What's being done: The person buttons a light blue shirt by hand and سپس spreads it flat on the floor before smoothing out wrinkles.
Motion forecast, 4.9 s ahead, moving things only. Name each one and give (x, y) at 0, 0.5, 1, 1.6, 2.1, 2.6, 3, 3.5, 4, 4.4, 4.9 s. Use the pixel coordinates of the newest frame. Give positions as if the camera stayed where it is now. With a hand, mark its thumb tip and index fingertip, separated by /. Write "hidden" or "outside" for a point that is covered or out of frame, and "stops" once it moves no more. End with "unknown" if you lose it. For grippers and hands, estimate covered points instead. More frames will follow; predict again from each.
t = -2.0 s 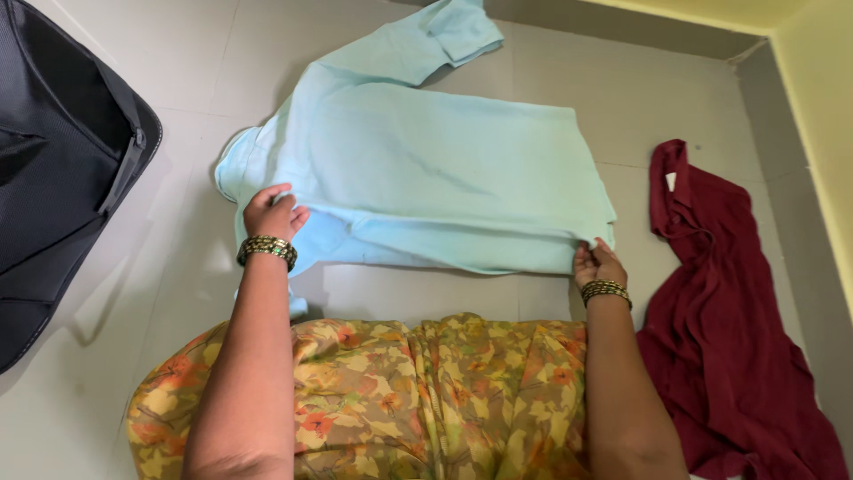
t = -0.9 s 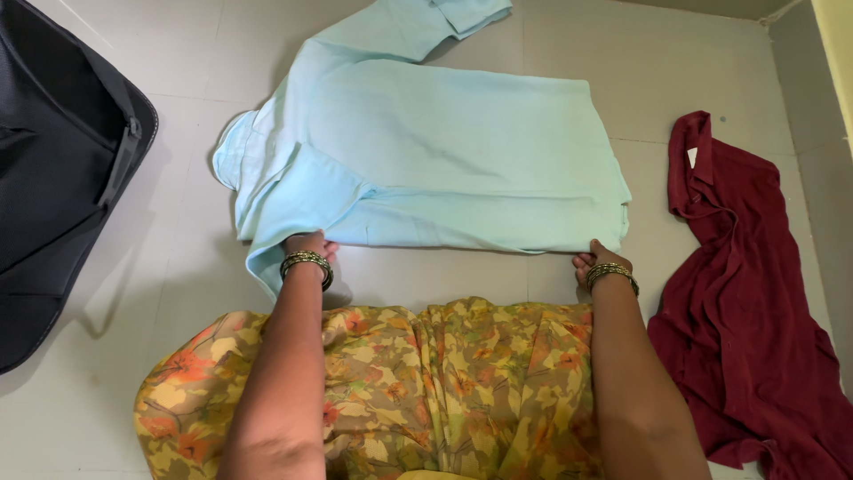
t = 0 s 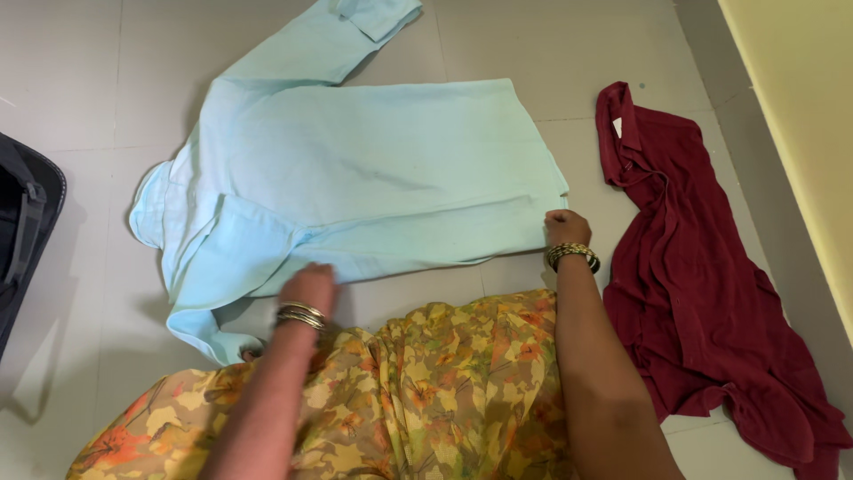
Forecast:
left hand: (331, 283)/(327, 277) (364, 283)/(367, 278) (367, 287)/(366, 274) (331, 273)/(322, 244) (333, 282)/(316, 243) (330, 284)/(313, 244) (330, 285)/(309, 243) (371, 283)/(375, 270) (355, 266)/(337, 263) (399, 247)/(402, 234) (365, 257)/(335, 232)
right hand: (547, 220)/(548, 217) (524, 211)/(535, 208) (553, 182)/(564, 173) (550, 245)/(558, 232) (555, 212)/(563, 211) (558, 224)/(565, 216) (569, 243)/(577, 237) (514, 250)/(525, 245) (450, 244)/(460, 242) (405, 250)/(403, 224) (459, 232)/(490, 215)

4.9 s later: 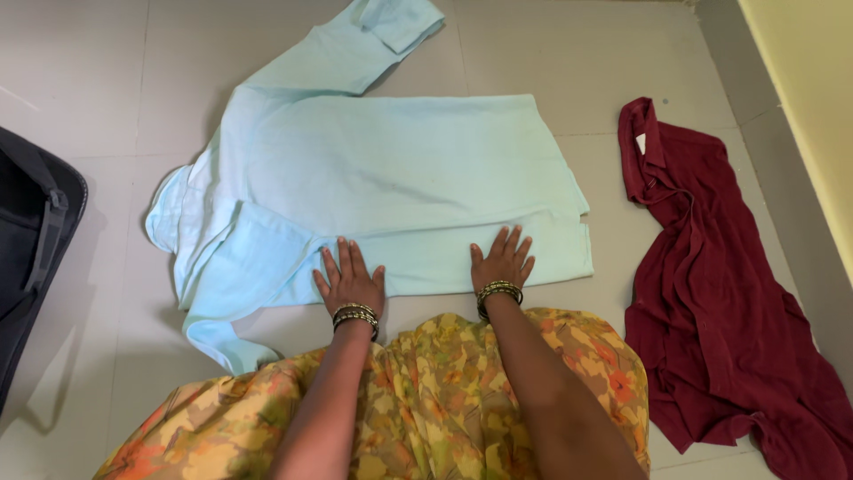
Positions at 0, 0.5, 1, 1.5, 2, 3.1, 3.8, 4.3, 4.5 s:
light blue shirt: (378, 183) (375, 180) (383, 187) (388, 191) (375, 191) (365, 195) (391, 192) (379, 192) (386, 187)
left hand: (379, 267)/(349, 240) (429, 269)/(413, 236) (386, 271)/(358, 244) (331, 280)/(293, 269) (142, 254)/(132, 245) (300, 298)/(261, 260) (285, 334)/(251, 291) (383, 289)/(365, 256) (373, 284)/(349, 247)
right hand: (475, 244)/(508, 227) (451, 241)/(466, 213) (540, 233)/(580, 230) (411, 282)/(423, 248) (413, 285)/(422, 249) (338, 319)/(341, 279) (332, 342)/(337, 297) (395, 279)/(404, 247) (472, 246)/(495, 220)

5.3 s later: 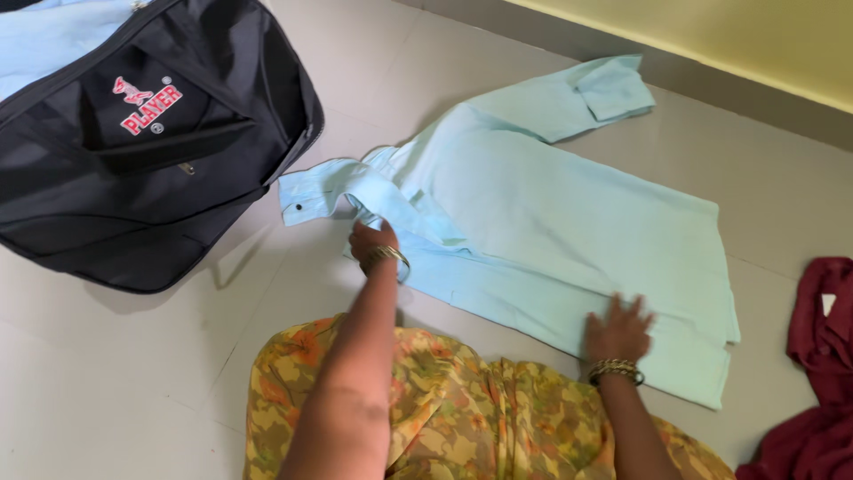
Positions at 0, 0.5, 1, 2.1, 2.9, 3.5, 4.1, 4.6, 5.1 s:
light blue shirt: (540, 227) (556, 222) (548, 225) (580, 225) (563, 213) (586, 216) (566, 208) (566, 208) (557, 211)
left hand: (385, 224)/(360, 225) (359, 197)/(367, 201) (347, 186)/(357, 183) (528, 342)/(536, 329) (540, 338)/(531, 306) (569, 296)/(570, 286) (576, 290)/(573, 297) (593, 312)/(598, 298) (593, 302)/(592, 316)
right hand: (592, 313)/(623, 294) (530, 341)/(562, 305) (526, 340)/(560, 304) (571, 336)/(575, 324) (586, 336)/(593, 328) (662, 310)/(651, 299) (594, 292)/(616, 287) (622, 294)/(609, 286) (639, 329)/(630, 322)

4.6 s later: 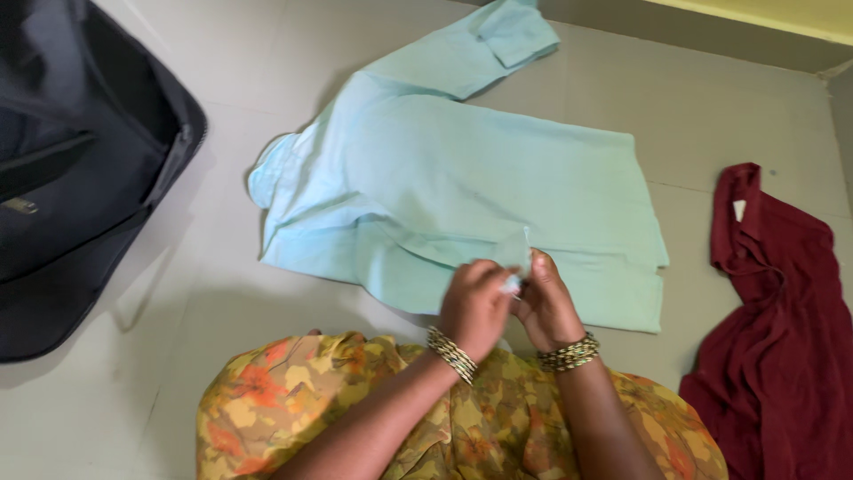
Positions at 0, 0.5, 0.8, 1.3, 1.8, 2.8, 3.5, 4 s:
left hand: (509, 290)/(511, 274) (503, 281)/(509, 294) (498, 279)/(508, 288) (510, 281)/(513, 280) (402, 222)/(419, 224) (335, 257)/(329, 238) (416, 220)/(432, 216) (410, 208)/(415, 208)
right hand: (535, 264)/(522, 258) (555, 297)/(545, 291) (537, 342)/(524, 342) (537, 291)/(530, 268) (602, 292)/(595, 258) (596, 298)/(628, 259) (606, 317)/(614, 275) (633, 293)/(623, 270)

